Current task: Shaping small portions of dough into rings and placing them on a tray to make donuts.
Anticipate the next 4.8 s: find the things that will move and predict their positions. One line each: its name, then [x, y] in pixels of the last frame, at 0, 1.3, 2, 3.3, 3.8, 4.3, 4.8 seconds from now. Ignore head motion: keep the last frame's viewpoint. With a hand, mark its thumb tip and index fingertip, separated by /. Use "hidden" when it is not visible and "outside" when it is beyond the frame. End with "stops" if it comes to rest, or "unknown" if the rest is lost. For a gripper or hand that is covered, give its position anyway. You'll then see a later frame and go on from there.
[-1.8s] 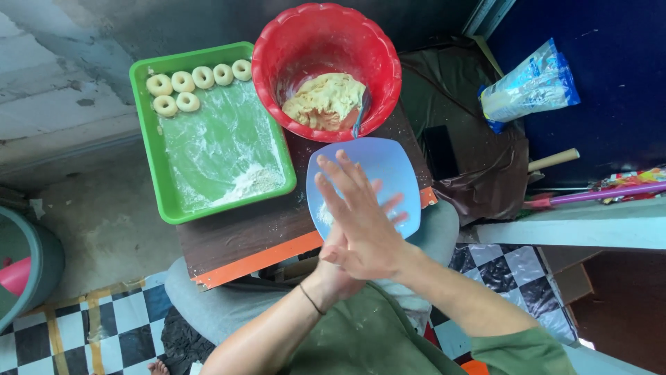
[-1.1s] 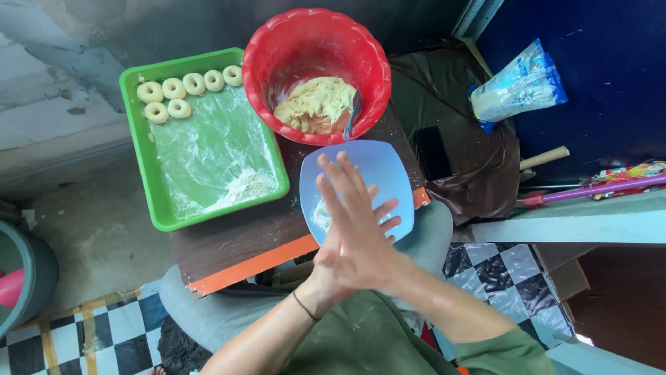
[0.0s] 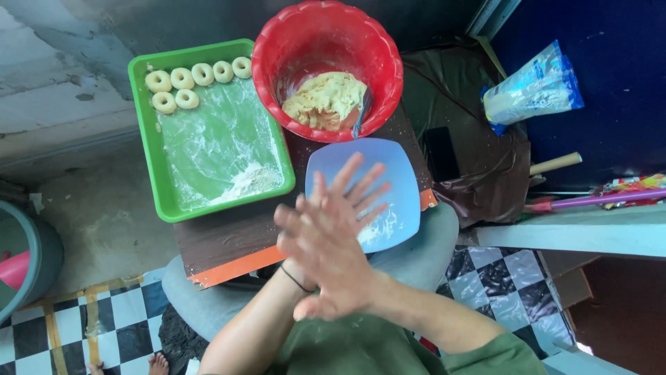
left hand: [303, 186]/[362, 155] [329, 191]/[362, 166] [316, 188]/[348, 163] [323, 183]/[353, 159] [350, 211]/[374, 170] [360, 215]/[378, 177] [353, 210]/[386, 180]
right hand: [305, 313]/[287, 216] [313, 323]/[296, 242] [312, 296]/[300, 222] [337, 254]/[333, 181] [336, 271]/[339, 195] [325, 282]/[324, 214] [319, 280]/[324, 206]

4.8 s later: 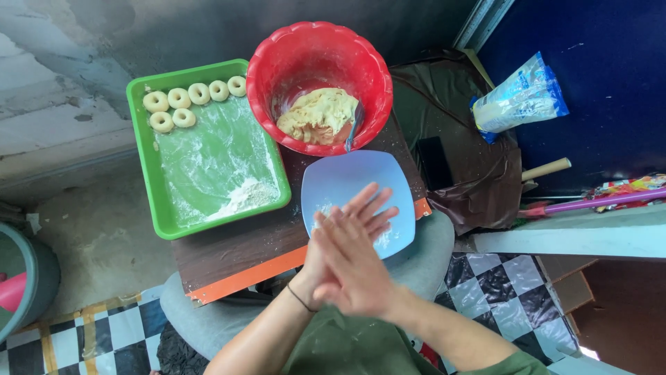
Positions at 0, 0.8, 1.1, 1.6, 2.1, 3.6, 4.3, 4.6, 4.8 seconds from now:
left hand: [344, 224]/[376, 193] [373, 236]/[393, 209] [374, 238]/[395, 215] [331, 270]/[333, 205] [355, 266]/[360, 194] [346, 234]/[362, 203] [333, 276]/[338, 209] [301, 235]/[347, 188] [338, 231]/[346, 187]
right hand: [312, 293]/[316, 220] [356, 267]/[356, 185] [351, 262]/[352, 186] [358, 263]/[364, 174] [320, 316]/[324, 217] [307, 293]/[285, 244] [301, 279]/[288, 226] [303, 316]/[281, 246] [308, 295]/[288, 237]

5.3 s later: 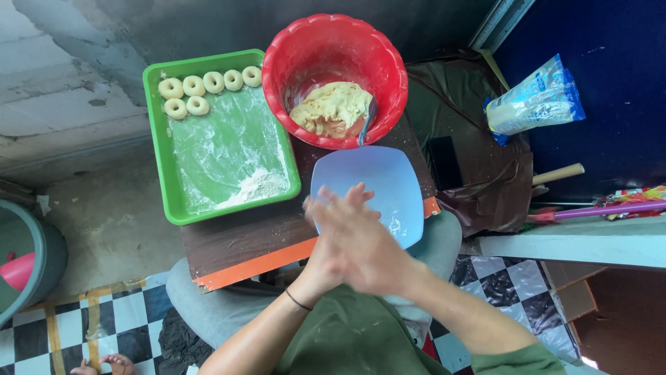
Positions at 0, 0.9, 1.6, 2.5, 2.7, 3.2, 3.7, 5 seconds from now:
left hand: [359, 224]/[361, 184] [357, 229]/[357, 179] [311, 187]/[344, 169] [343, 201]/[375, 177] [353, 210]/[377, 182] [341, 232]/[361, 190] [367, 216]/[408, 207] [355, 211]/[377, 179]
right hand: [319, 280]/[306, 220] [316, 286]/[302, 235] [329, 264]/[330, 203] [322, 269]/[318, 207] [349, 232]/[357, 169] [345, 219]/[346, 176] [330, 274]/[332, 207] [320, 265]/[322, 201]

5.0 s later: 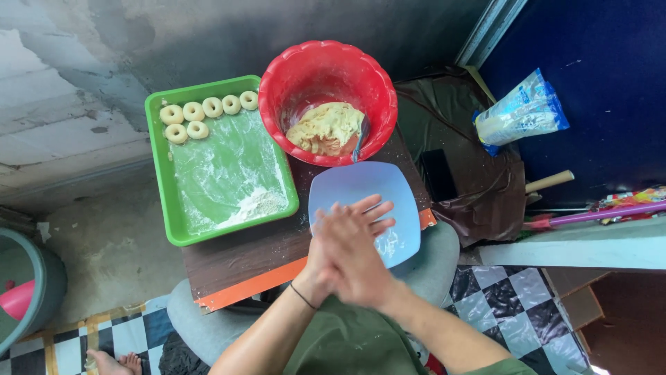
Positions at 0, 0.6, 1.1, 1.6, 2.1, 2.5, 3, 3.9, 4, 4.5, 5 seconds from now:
small dough ball: hidden hidden hidden hidden hidden hidden hidden hidden [366, 239] [364, 216] [359, 223]
left hand: [349, 225]/[370, 193] [340, 249]/[390, 213] [376, 236]/[404, 237] [362, 232]/[410, 231] [351, 257]/[375, 243] [338, 241]/[363, 213] [345, 261]/[391, 230] [346, 219]/[375, 211] [358, 223]/[377, 213] [356, 218]/[366, 196] [364, 240]/[358, 207]
right hand: [317, 278]/[317, 217] [318, 286]/[317, 228] [348, 253]/[342, 200] [335, 264]/[330, 210] [353, 233]/[349, 185] [312, 282]/[306, 233] [339, 240]/[343, 186] [332, 248]/[336, 204] [361, 220]/[367, 178] [364, 226]/[370, 200] [370, 225]/[368, 210]

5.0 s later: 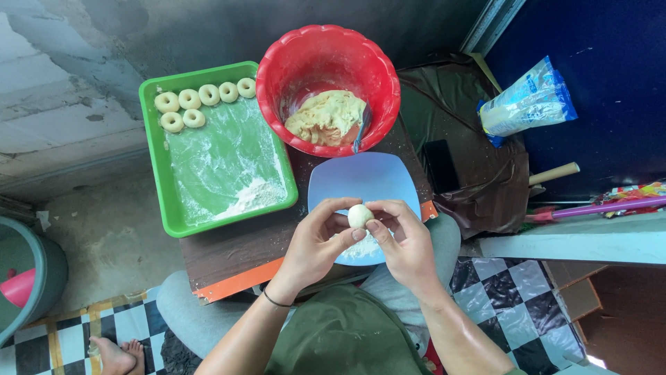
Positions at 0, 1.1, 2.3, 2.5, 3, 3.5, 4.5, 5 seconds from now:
small dough ball: [360, 217] [358, 218] [367, 210] [367, 206] [361, 219] [355, 223] [326, 212] [349, 212]
left hand: [364, 234]/[359, 200] [359, 227]/[357, 200] [340, 205]/[351, 191] [348, 212]/[353, 193] [362, 233]/[364, 199] [349, 196]/[367, 191] [307, 181]/[335, 173] [334, 184]/[359, 180]
right hand: [371, 219]/[370, 203] [363, 230]/[366, 208] [371, 213]/[364, 204] [373, 210]/[363, 201] [371, 220]/[357, 221] [369, 232]/[367, 212] [353, 227]/[353, 224] [365, 226]/[352, 213]

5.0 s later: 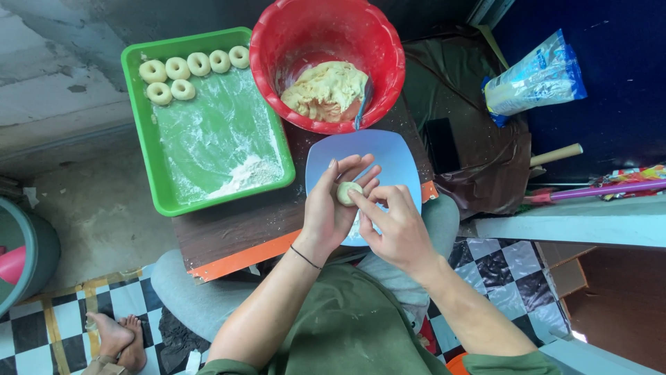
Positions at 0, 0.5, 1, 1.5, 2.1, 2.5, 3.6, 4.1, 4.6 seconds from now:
small dough ball: [349, 193] [350, 194] [355, 197] [366, 195] [373, 192] [378, 192] [371, 188] [373, 187] [365, 191]
left hand: [334, 163]/[359, 160] [337, 163]/[363, 161] [345, 166]/[369, 164] [360, 172]/[375, 155] [364, 190]/[369, 179] [367, 189]/[368, 179] [364, 186]/[367, 178] [361, 191]/[364, 183] [359, 166]/[377, 166]
right hand: [365, 207]/[352, 194] [379, 210]/[358, 193] [367, 202]/[365, 200] [364, 209]/[363, 198] [371, 198]/[373, 192] [373, 196]/[378, 189] [369, 194]/[371, 186] [371, 189]/[374, 184] [360, 192]/[364, 181]

